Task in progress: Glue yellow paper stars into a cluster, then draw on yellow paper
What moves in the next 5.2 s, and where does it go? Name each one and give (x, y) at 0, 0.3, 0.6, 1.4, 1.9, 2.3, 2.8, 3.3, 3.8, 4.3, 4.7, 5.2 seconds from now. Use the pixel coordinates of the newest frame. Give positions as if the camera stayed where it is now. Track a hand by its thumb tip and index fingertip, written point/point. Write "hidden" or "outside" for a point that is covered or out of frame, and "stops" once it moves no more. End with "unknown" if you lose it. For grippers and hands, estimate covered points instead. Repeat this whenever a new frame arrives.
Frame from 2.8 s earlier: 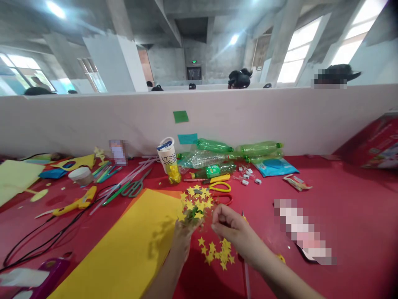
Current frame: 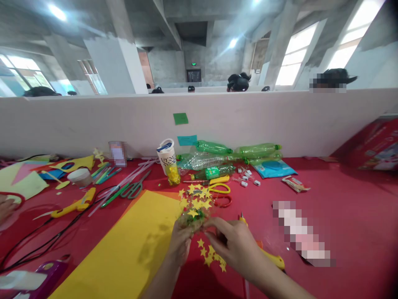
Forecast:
green plastic bottle craft with yellow paper stars: (195, 208) (194, 207) (194, 207) (191, 207) (190, 205) (191, 205) (193, 206) (191, 206) (193, 207) (194, 205) (192, 202) (198, 195)
smartphone with lit screen: (300, 233) (300, 233) (300, 233) (300, 233) (300, 233) (300, 233) (300, 233) (300, 233) (300, 233) (309, 220) (313, 215) (313, 213)
left hand: (202, 224)/(198, 219) (201, 223)/(196, 217) (201, 221)/(195, 209) (197, 220)/(193, 219) (196, 218)/(192, 216) (193, 218)/(191, 213) (195, 221)/(192, 217) (195, 220)/(192, 214) (195, 221)/(192, 214) (197, 220)/(194, 217) (197, 217)/(193, 219) (209, 208)/(206, 204)
right hand: (211, 233)/(204, 229) (212, 233)/(206, 225) (219, 228)/(213, 219) (209, 235)/(206, 237) (209, 234)/(212, 239) (215, 234)/(214, 235) (219, 232)/(217, 232) (212, 234)/(210, 234) (226, 223)/(219, 215) unknown

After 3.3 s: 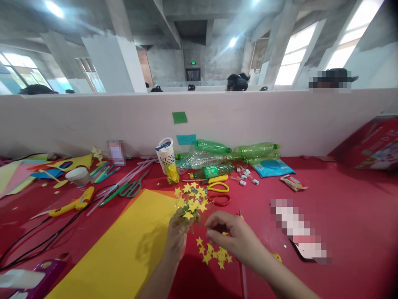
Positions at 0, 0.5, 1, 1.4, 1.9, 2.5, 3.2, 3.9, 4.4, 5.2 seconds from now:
green plastic bottle craft with yellow paper stars: (190, 205) (192, 205) (193, 204) (190, 201) (196, 194) (194, 200) (193, 199) stops
smartphone with lit screen: (298, 230) (298, 230) (306, 218) (309, 213) stops
left hand: (193, 219)/(191, 213) (194, 219)/(191, 213) (196, 219)/(192, 215) (195, 215)/(191, 217) (207, 207)/(205, 202) (202, 212)/(198, 208) (200, 211)/(197, 206) (200, 211)/(194, 208) (199, 211)/(194, 211) (199, 211)/(193, 206)
right hand: (210, 232)/(208, 232) (224, 221)/(217, 213) unknown

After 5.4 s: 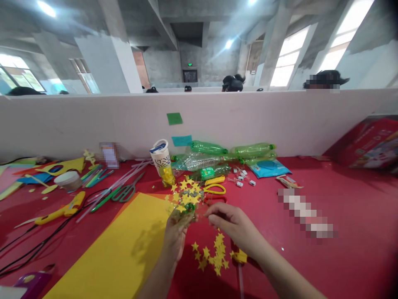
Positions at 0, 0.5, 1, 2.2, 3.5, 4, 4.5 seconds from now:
left hand: (193, 215)/(189, 210) (194, 216)/(190, 213) (194, 216)/(191, 211) (195, 217)/(190, 215) (196, 216)/(191, 214) (196, 217)/(191, 216) (197, 219)/(193, 217)
right hand: (211, 219)/(208, 219) (214, 222)/(204, 213) (216, 225)/(213, 225) (210, 216)/(214, 222) (212, 216)/(213, 216) (217, 220)/(217, 222) (212, 219)/(213, 219)

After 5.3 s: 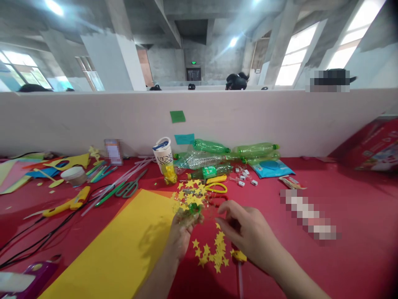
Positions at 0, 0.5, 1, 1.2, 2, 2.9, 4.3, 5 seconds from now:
right hand: (220, 220)/(216, 216) (213, 221)/(208, 218) (211, 227)/(210, 234) (213, 226)/(206, 225) (214, 223)/(207, 218) (210, 224)/(211, 224) stops

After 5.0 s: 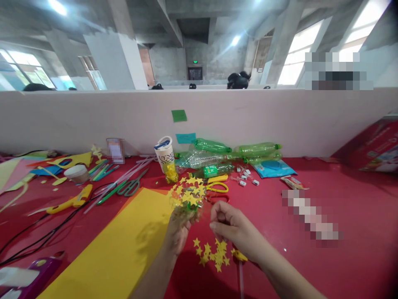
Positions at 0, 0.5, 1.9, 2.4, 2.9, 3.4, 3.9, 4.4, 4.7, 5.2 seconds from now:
right hand: (212, 224)/(216, 222) (212, 222)/(210, 221) (214, 217)/(210, 216) (212, 217)/(216, 223) (210, 226)/(215, 227) (218, 223)/(219, 220) (213, 218)/(210, 219) (214, 227)/(209, 225) (218, 224)/(211, 213) (223, 214)/(220, 211)

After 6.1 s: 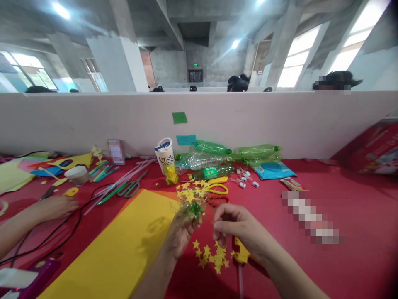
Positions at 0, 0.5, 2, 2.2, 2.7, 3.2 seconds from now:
left hand: (195, 215)/(195, 204) (194, 214)/(195, 205) (195, 216)/(194, 209) (194, 215)/(194, 207) (197, 218)/(195, 218) (198, 217)/(196, 216)
right hand: (214, 224)/(217, 226) (216, 226)/(220, 221) (221, 224)/(211, 218) (224, 224)/(217, 219) (217, 223)/(216, 234) (217, 227)/(211, 226)

